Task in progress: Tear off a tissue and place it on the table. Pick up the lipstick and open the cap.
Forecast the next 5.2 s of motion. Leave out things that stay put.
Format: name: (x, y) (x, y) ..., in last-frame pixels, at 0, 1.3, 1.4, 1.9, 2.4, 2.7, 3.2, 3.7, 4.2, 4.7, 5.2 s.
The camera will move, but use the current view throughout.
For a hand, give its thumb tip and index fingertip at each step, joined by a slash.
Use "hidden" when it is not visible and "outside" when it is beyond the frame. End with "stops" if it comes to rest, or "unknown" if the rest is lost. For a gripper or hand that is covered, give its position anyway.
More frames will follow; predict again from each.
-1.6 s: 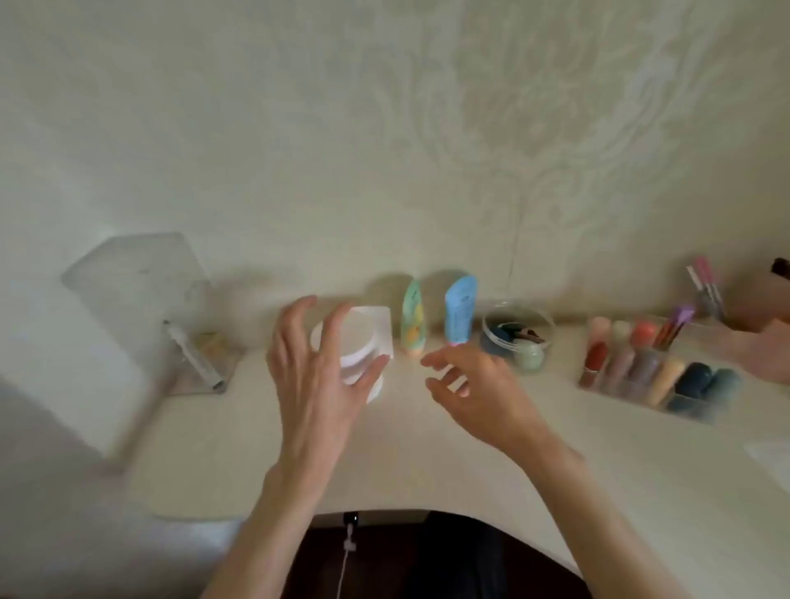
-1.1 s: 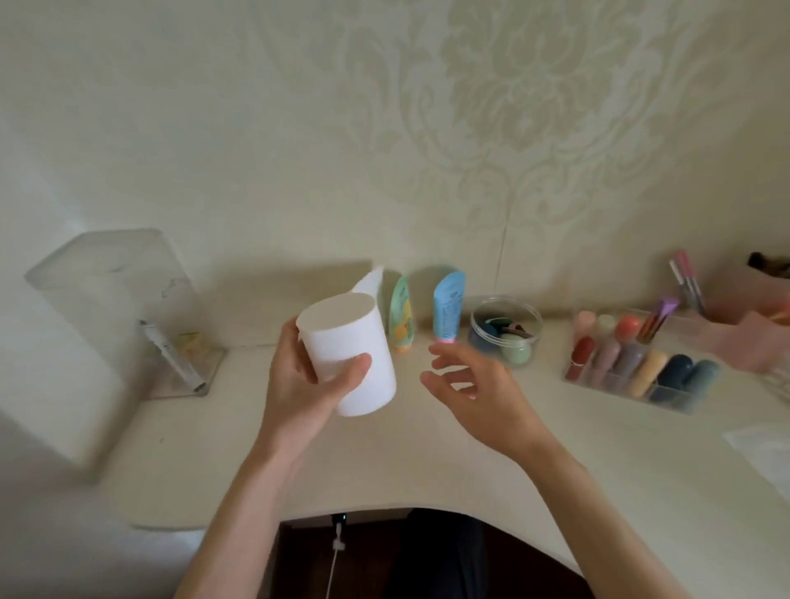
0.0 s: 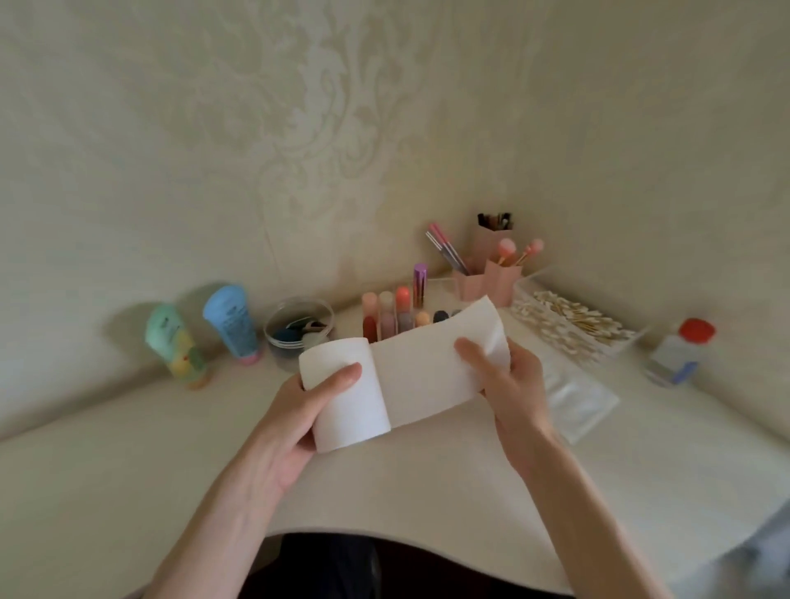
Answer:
white tissue roll: (344, 394) (348, 391) (347, 394) (346, 389) (350, 384) (245, 371) (279, 392) (221, 398) (55, 436) (66, 441) (66, 441)
white tissue sheet: (442, 362) (438, 377) (437, 380) (438, 380) (448, 376) (520, 364) (428, 413) stops
left hand: (366, 374)/(360, 366) (386, 380)/(323, 341) (386, 384)/(324, 346) (386, 381)/(316, 341) (393, 381)/(326, 338) (287, 358)/(216, 325) (325, 396)/(256, 345) (265, 398)/(185, 353) (98, 428)/outside (183, 414)/(166, 394) (417, 419)/(426, 407)
right hand: (461, 342)/(458, 344) (477, 345)/(469, 364) (478, 348)/(469, 370) (482, 346)/(477, 373) (487, 344)/(481, 366) (552, 331)/(543, 345) (442, 398)/(469, 353) (380, 399)/(384, 396) (284, 428)/(281, 418) (374, 395)/(369, 387) (444, 401)/(435, 388)

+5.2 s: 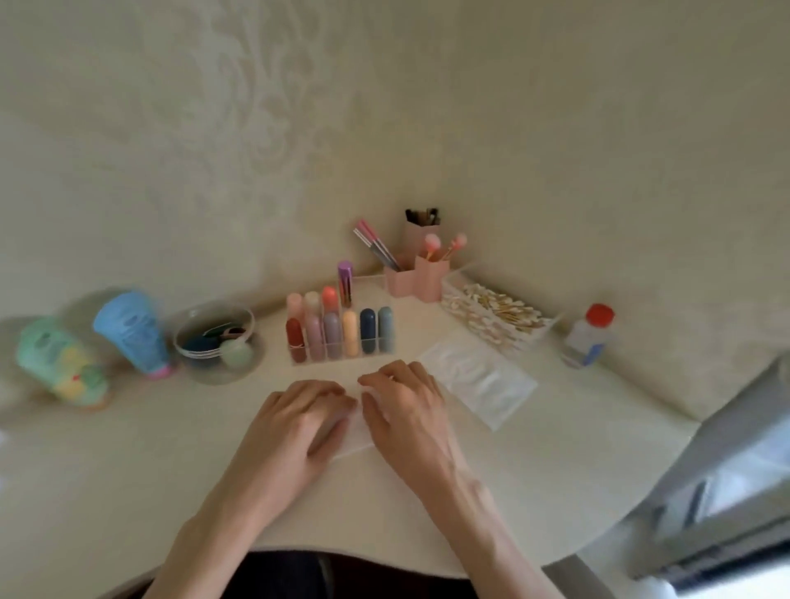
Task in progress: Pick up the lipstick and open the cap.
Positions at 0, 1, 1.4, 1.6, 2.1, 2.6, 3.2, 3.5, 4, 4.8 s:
red lipstick in gray-blue tube: (386, 335) (388, 316) (331, 364) (329, 377) (339, 361) (328, 368) (303, 378) (305, 380) (300, 380) (293, 385)
gray-blue lipstick cap: (386, 317) (395, 299) (315, 355) (300, 370) (249, 375) (243, 388) stops
left hand: (343, 421)/(354, 408) (346, 412)/(355, 400) (317, 370)/(310, 336) (305, 371)/(304, 362) (247, 378)/(252, 362) (253, 400)/(239, 355) (285, 375)/(280, 359) (283, 376)/(282, 364) (280, 376)/(283, 367) (289, 383)/(287, 370)
right hand: (372, 400)/(364, 387) (389, 311)/(395, 302) (320, 377)/(319, 352) (319, 391)/(317, 362) (341, 372)/(341, 353) (326, 382)/(328, 358) (302, 390)/(298, 370) (299, 398)/(311, 370) (301, 400)/(314, 381) (295, 405)/(295, 386)

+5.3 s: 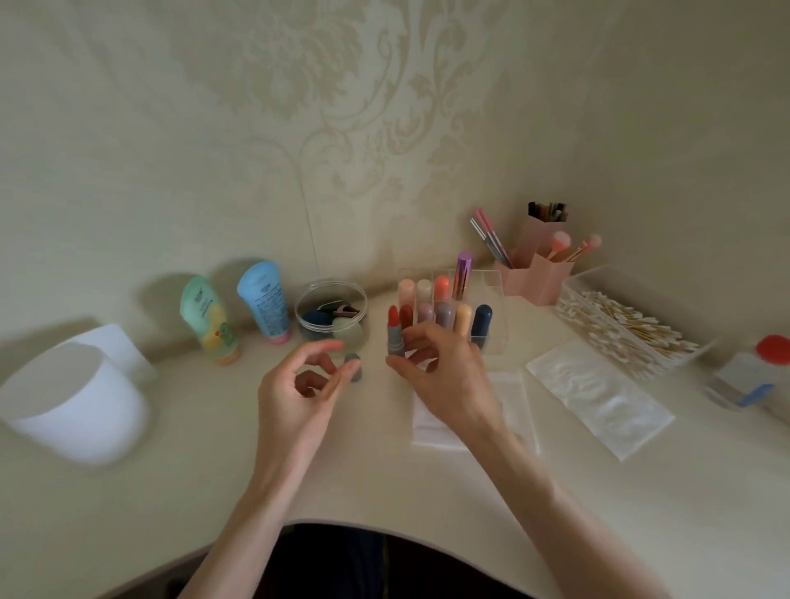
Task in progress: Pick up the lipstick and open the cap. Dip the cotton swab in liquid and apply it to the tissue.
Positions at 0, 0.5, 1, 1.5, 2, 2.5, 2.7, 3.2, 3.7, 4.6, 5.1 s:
red lipstick in gray-blue tube: (395, 335) (383, 343) stops
wooden cotton swab: hidden hidden hidden hidden hidden hidden hidden hidden (665, 320) outside (637, 381)
small clear plastic bottle: (743, 379) (743, 379) (743, 379) (743, 379) (743, 379) (743, 379) (743, 379) (743, 379) (743, 379) (728, 374) (539, 397)
red bottle cap: (774, 350) (774, 350) (774, 350) (774, 350) (774, 350) (774, 350) (774, 350) (774, 350) (774, 350) (778, 350) (589, 373)
left hand: (358, 363)/(347, 347) (360, 372)/(347, 352) (356, 371)/(346, 358) (448, 413)/(450, 402) (490, 423)/(490, 423) (493, 422)/(493, 419) (484, 427)/(491, 420) (481, 425)/(488, 419) (481, 421)/(489, 411) (520, 421)/(538, 412) (570, 432)/(540, 360)
right hand: (392, 358)/(399, 342) (381, 362)/(389, 346) (387, 363)/(396, 338) (478, 356)/(478, 343) (646, 328)/(634, 328) (630, 335)/(619, 333) (643, 337)/(634, 343) (657, 308)/(648, 307) (656, 306)/(642, 288) (774, 342)/outside (576, 375)/(614, 404)

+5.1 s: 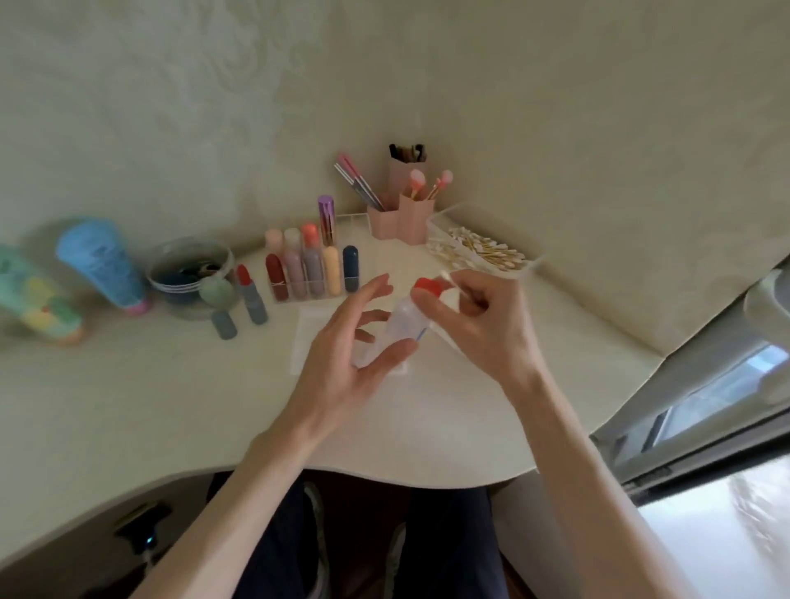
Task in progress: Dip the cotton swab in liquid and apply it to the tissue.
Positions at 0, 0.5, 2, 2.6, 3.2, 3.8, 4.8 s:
wooden cotton swab: (460, 288) (330, 308) (300, 309) (440, 326) (321, 314) (314, 326) (286, 338)
small clear plastic bottle: (405, 322) (304, 350) (256, 358) (269, 354) stops
red bottle cap: (427, 289) (315, 316) (278, 320) (423, 340) hidden hidden hidden
left hand: (414, 342)/(392, 286) (318, 361)/(309, 317) (270, 366)/(264, 319) (286, 369)/(276, 327) stops
right hand: (417, 292)/(441, 309) (299, 320)/(313, 320) (262, 327)/(277, 318) (408, 348)/(421, 318) (343, 311)/(318, 312) (323, 320)/(309, 318) (311, 317)/(300, 322)

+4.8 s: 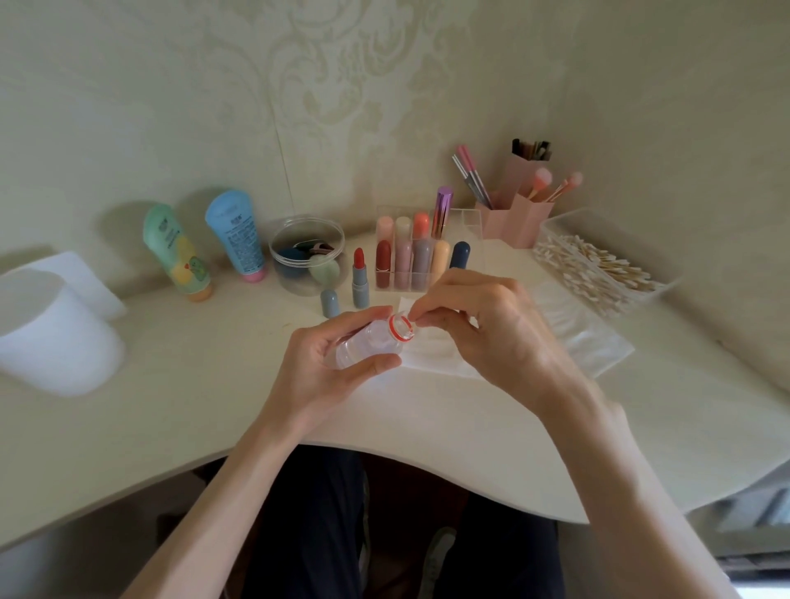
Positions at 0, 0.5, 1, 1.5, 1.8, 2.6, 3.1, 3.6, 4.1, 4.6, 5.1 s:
wooden cotton swab: (401, 329) (399, 329) (400, 330) (398, 331) (400, 329) (402, 331) (423, 317) (454, 305) (440, 313) (441, 308) (460, 314)
small clear plastic bottle: (372, 342) (372, 342) (371, 342) (371, 342) (371, 341) (371, 343) (370, 342) (374, 337) (380, 336) (378, 337) (392, 335)
left hand: (395, 361)/(387, 312) (395, 362)/(387, 312) (395, 362)/(385, 312) (397, 361)/(387, 313) (397, 363)/(387, 312) (398, 364)/(389, 313) (396, 361)/(385, 311) (398, 357)/(383, 308) (402, 356)/(390, 307) (402, 357)/(390, 306) (414, 357)/(404, 305)
right hand: (429, 311)/(417, 315) (427, 311)/(417, 315) (422, 314)/(412, 317) (424, 312)/(410, 317) (425, 309)/(415, 315) (423, 314)/(415, 317) (454, 307)/(449, 309) (490, 295)/(482, 294) (462, 310)/(456, 309) (472, 307)/(468, 308) (496, 324)/(480, 315)

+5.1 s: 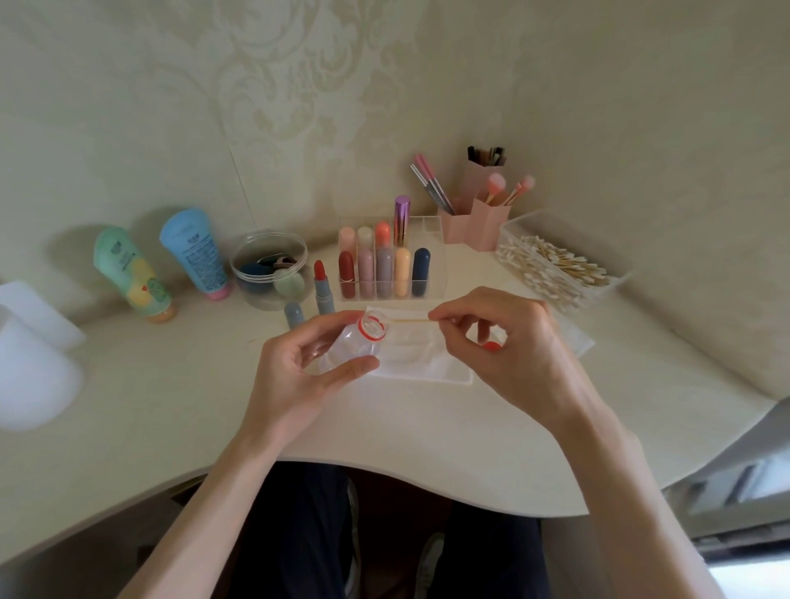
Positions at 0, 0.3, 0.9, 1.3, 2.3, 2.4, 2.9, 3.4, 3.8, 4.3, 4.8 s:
wooden cotton swab: (411, 320) (412, 321) (516, 308) (527, 328) hidden hidden (525, 328) stops
small clear plastic bottle: (351, 345) (354, 343) (401, 337) (418, 334) (363, 347) (359, 349) (343, 355) (341, 354) (338, 358) (422, 323) (671, 321)
red bottle cap: (491, 347) (491, 347) (491, 347) (491, 347) (459, 322) (411, 318) (363, 330) (355, 327) (357, 331) (450, 291) (700, 293)
left hand: (373, 365)/(362, 314) (378, 361)/(365, 312) (426, 358)/(411, 310) (441, 358)/(426, 309) (391, 368)/(373, 315) (392, 369)/(374, 316) (370, 377)/(359, 323) (366, 372)/(354, 317) (374, 371)/(352, 333) (447, 355)/(408, 292) (445, 363)/(456, 354)
right hand: (452, 327)/(435, 319) (448, 327)/(440, 325) (527, 322)/(526, 318) (543, 338)/(539, 335) (457, 332)/(458, 308) (417, 330)/(414, 302) (358, 339)/(364, 326) (357, 343)/(353, 308) (344, 324)/(381, 333) (437, 295)/(448, 294) (680, 286)/(692, 288)

